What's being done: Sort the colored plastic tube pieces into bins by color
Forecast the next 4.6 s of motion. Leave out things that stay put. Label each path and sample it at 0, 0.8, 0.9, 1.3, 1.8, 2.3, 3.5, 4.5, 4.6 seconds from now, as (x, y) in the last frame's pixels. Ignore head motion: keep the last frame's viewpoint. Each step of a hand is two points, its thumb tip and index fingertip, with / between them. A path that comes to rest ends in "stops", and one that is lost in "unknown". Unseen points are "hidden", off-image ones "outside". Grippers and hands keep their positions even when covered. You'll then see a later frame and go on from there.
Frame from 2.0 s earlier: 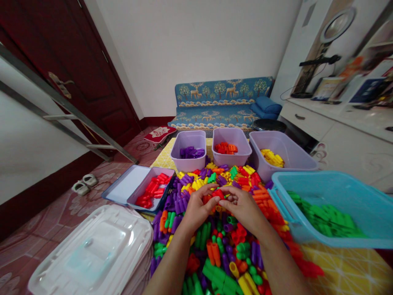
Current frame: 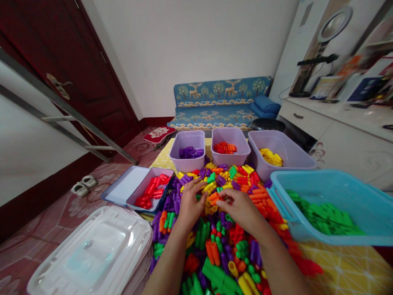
green tube piece: hidden (196, 200) (196, 201) (218, 197) (206, 199) hidden hidden hidden hidden
purple tube piece: hidden hidden hidden hidden hidden hidden (211, 177) (194, 151) hidden
left hand: (205, 193)/(208, 184) (195, 207)/(197, 196) (195, 207)/(200, 196) (218, 203)/(219, 191) (202, 218)/(203, 207) (207, 211)/(211, 203) (213, 193)/(216, 181) (204, 169)/(203, 152) (210, 184)/(214, 174)
right hand: (217, 202)/(216, 200) (235, 191)/(232, 185) (233, 198)/(231, 192) (221, 207)/(216, 189) (229, 218)/(223, 204) (219, 211)/(215, 195) (221, 202)/(218, 195) (225, 199)/(222, 194) (226, 199)/(224, 192)

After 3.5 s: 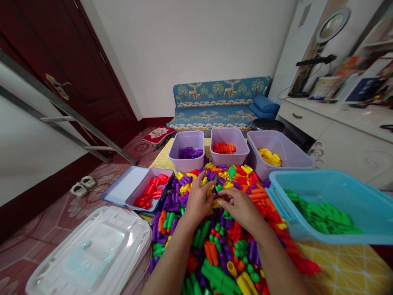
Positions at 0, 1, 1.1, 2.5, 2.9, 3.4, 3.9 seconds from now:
purple tube piece: (211, 177) (193, 151) hidden hidden hidden hidden hidden
green tube piece: hidden hidden hidden (226, 194) (226, 198) (284, 173) hidden
left hand: (213, 193)/(216, 181) (203, 169)/(202, 152) (210, 183)/(214, 174) (215, 197)/(215, 185) (213, 193)/(215, 187) (218, 199)/(223, 192) (214, 192)/(214, 183)
right hand: (220, 201)/(217, 195) (224, 198)/(222, 193) (226, 198)/(223, 192) (231, 194)/(228, 189) (225, 201)/(222, 190) (285, 179)/(285, 178) (261, 175)/(257, 172)

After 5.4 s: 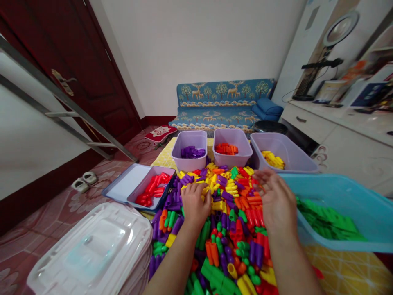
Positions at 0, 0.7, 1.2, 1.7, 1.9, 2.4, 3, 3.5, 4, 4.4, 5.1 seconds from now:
purple tube piece: hidden (215, 194) (201, 177) hidden hidden hidden hidden hidden hidden hidden hidden
yellow tube piece: hidden hidden hidden hidden hidden hidden hidden hidden (218, 193) (219, 192) (228, 186)
left hand: (208, 192)/(209, 187) (222, 199)/(220, 187) (207, 179)/(203, 173) (200, 196)/(197, 184) (203, 204)/(197, 189) (216, 199)/(218, 185) (214, 195)/(215, 196) (217, 194)/(217, 188) (214, 191)/(218, 188) (220, 198)/(221, 187) (214, 191)/(218, 188)
right hand: (272, 177)/(265, 172) (222, 194)/(220, 188) (222, 193)/(221, 191) (224, 196)/(223, 191) (218, 204)/(217, 194) (223, 207)/(217, 201) (224, 201)/(222, 200) (245, 179)/(248, 170) (221, 197)/(220, 186) (223, 195)/(221, 186) (232, 186)/(231, 180)

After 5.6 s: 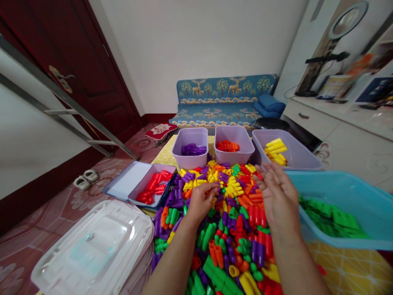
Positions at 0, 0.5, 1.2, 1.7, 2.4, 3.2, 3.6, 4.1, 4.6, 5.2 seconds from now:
yellow tube piece: (276, 147) (274, 155) hidden hidden hidden hidden hidden hidden hidden hidden
green tube piece: hidden hidden (205, 231) (216, 207) (226, 192) hidden hidden hidden hidden hidden
green tube piece: hidden hidden hidden hidden (216, 191) (216, 185) (220, 190) (308, 179) hidden hidden
left hand: (216, 190)/(221, 188) (218, 189)/(222, 187) (200, 177)/(210, 177) (212, 184)/(217, 183) (225, 196)/(222, 184) (211, 187)/(214, 175) (215, 188)/(219, 180) (217, 190)/(221, 186) (219, 194)/(223, 188) (218, 206)/(225, 184)
right hand: (267, 173)/(272, 162) (223, 204)/(218, 188) (207, 238)/(204, 223) (228, 197)/(225, 193) (224, 190)/(225, 187) (291, 177)/(281, 172) (217, 197)/(216, 190) (307, 178)/(292, 177) (237, 184)/(236, 182) (227, 204)/(221, 183)

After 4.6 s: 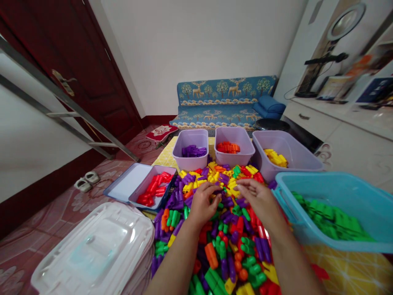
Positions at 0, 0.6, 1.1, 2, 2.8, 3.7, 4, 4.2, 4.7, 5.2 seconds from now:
pile of mixed colored tube pieces: (225, 229) (225, 229) (225, 229) (225, 229) (225, 229) (225, 229) (225, 228) (225, 226) (224, 212) (224, 214)
purple tube piece: hidden (221, 197) (217, 188) (214, 187) (219, 185) hidden hidden hidden hidden hidden
long green joined tube piece: (215, 283) (215, 283) (215, 283) (215, 283) (215, 283) (215, 283) (215, 283) outside (230, 226) (212, 209)
left hand: (220, 196)/(223, 189) (219, 208)/(225, 186) (219, 191)/(217, 181) (215, 188)/(214, 184) (214, 194)/(217, 183) outside/(200, 253) outside/(195, 281) outside/(218, 265) (227, 235)/(229, 203) (184, 224)/(183, 205)
right hand: (238, 186)/(237, 184) (227, 206)/(222, 185) (223, 197)/(220, 180) (222, 197)/(228, 198) (224, 192)/(225, 182) outside/(254, 276) outside outside/(245, 273) (232, 243)/(231, 207) (274, 260)/(272, 232)

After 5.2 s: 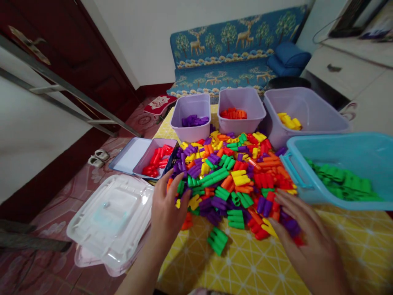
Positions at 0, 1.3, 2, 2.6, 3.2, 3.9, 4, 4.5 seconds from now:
long green joined tube piece: (214, 177) (214, 177) (223, 183) (224, 152) (219, 149) (215, 151) (217, 152) (212, 156)
short green tube piece: hidden hidden hidden hidden (227, 145) (227, 148) (230, 150) (246, 156)
green triple tube block: (217, 241) (217, 241) (217, 240) (210, 219) stops
orange tube piece: hidden hidden hidden (234, 170) (230, 204) hidden hidden hidden
left hand: (187, 190)/(184, 174) (203, 212)/(191, 189) (218, 211)/(217, 180) (231, 170)/(223, 149) (218, 155)/(219, 152) (208, 154)/(213, 156) (210, 156)/(214, 155) (208, 157)/(215, 162)
right hand: (276, 218)/(277, 196) (260, 228)/(280, 202) (242, 222)/(260, 193) (247, 168)/(251, 152) (243, 163)/(244, 148) (223, 194)/(221, 191) (226, 173)/(226, 170) (246, 156)/(245, 151)

